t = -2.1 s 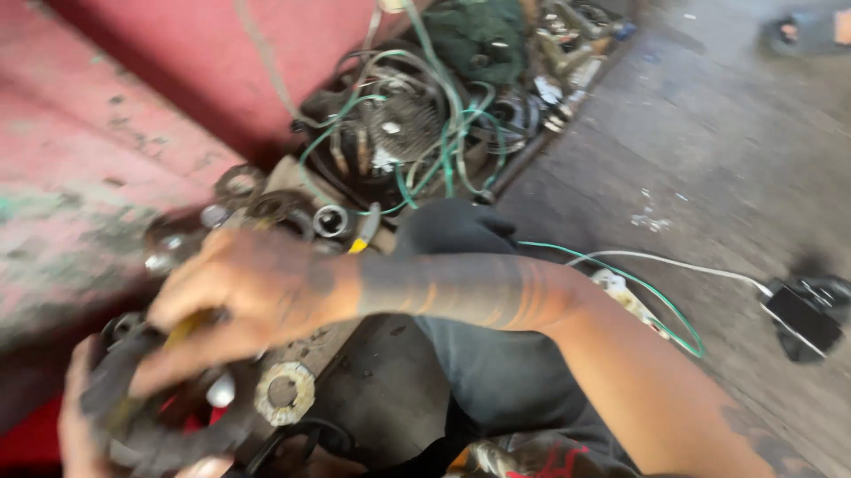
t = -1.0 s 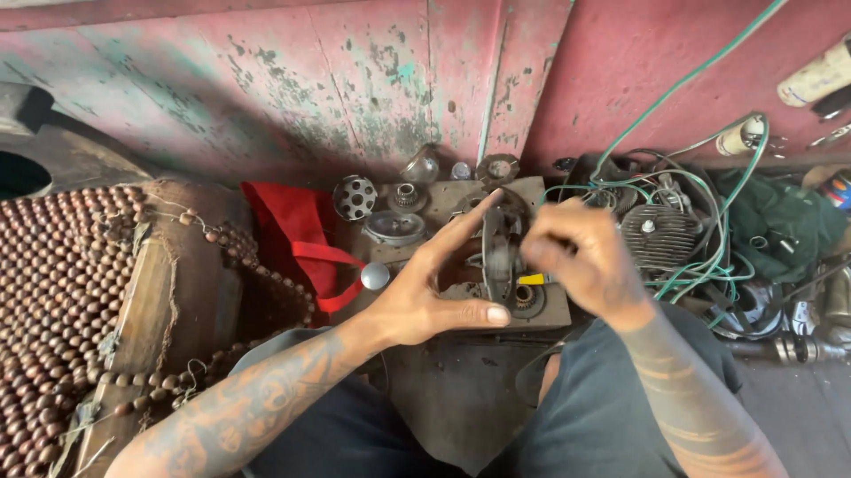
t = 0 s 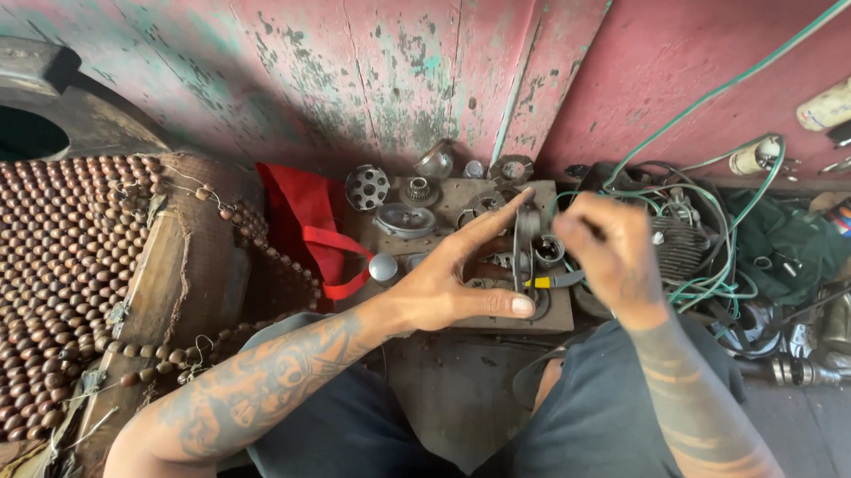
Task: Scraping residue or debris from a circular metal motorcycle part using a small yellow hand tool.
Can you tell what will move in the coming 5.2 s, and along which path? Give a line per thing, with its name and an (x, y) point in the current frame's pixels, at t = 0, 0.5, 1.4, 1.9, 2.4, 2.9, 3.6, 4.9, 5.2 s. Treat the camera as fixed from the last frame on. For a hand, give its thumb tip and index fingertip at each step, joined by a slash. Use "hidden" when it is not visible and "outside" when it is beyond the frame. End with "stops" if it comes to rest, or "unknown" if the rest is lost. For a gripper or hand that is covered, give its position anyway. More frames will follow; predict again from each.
small yellow-handled brush: (572, 228) (554, 209) (555, 240) (555, 232) (557, 242) (560, 263) (553, 229) (569, 253) (567, 253)
left hand: (529, 307)/(530, 190) (529, 314)/(537, 203) (519, 316)/(525, 201) (523, 321)/(528, 202) (524, 315)/(531, 208) (527, 320)/(535, 210) stops
right hand: (555, 224)/(565, 253) (556, 213)/(574, 243) (549, 234)/(570, 266) (548, 232)/(577, 258) (547, 239)/(579, 259) (543, 251)/(566, 270) (550, 231)/(568, 259) (548, 248)/(567, 260) (552, 242)/(564, 253)

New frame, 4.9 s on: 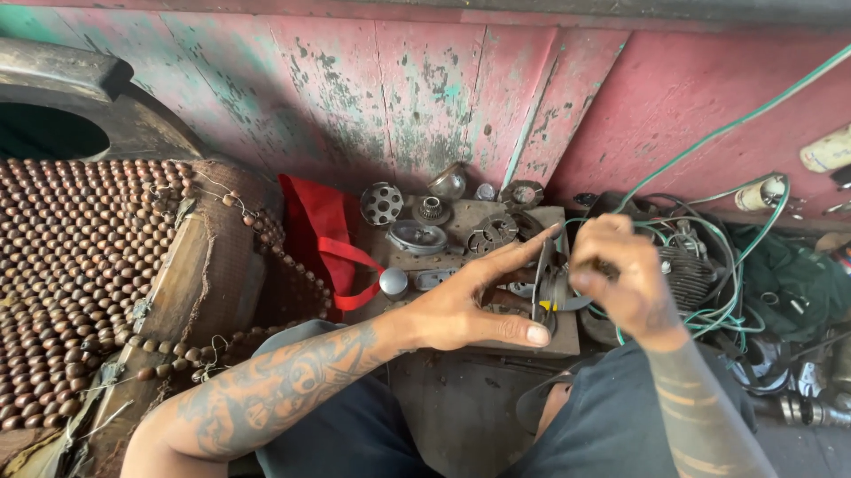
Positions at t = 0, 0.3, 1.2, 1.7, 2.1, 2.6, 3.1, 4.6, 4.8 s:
small yellow-handled brush: (585, 271) (583, 271) (584, 271) (578, 265) (596, 247) (576, 277) (589, 253) (581, 245) (577, 251)
right hand: (566, 265)/(582, 278) (569, 260)/(580, 271) (573, 267)/(582, 277) (565, 266)/(576, 272) (576, 250)/(583, 252) (564, 268)/(573, 266) (573, 256)/(582, 259) (564, 251)/(571, 259) (562, 251)/(569, 258)

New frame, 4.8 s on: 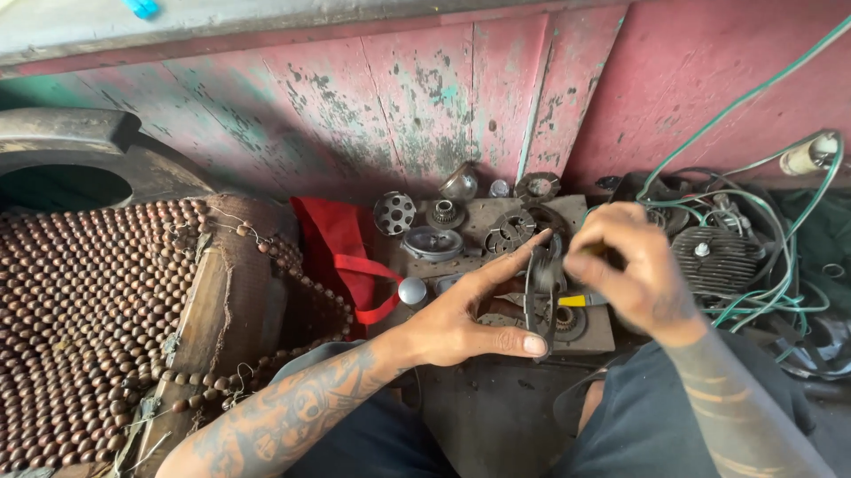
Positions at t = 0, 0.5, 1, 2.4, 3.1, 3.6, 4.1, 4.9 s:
small yellow-handled brush: (580, 258) (577, 272) (583, 248) (574, 241) (576, 260) (576, 260) (564, 299) (559, 250)
left hand: (544, 352)/(548, 232) (544, 338)/(554, 230) (539, 359)/(545, 233) (545, 358)/(538, 216) (544, 355)/(534, 215) (542, 358)/(534, 220) (531, 358)/(524, 219) (539, 357)/(533, 219)
right hand: (563, 260)/(574, 265) (564, 274)/(576, 274) (566, 251)/(575, 267) (567, 241)/(578, 271) (558, 256)/(569, 285) (563, 256)/(577, 282) (559, 280)/(568, 307) (561, 251)/(571, 284)

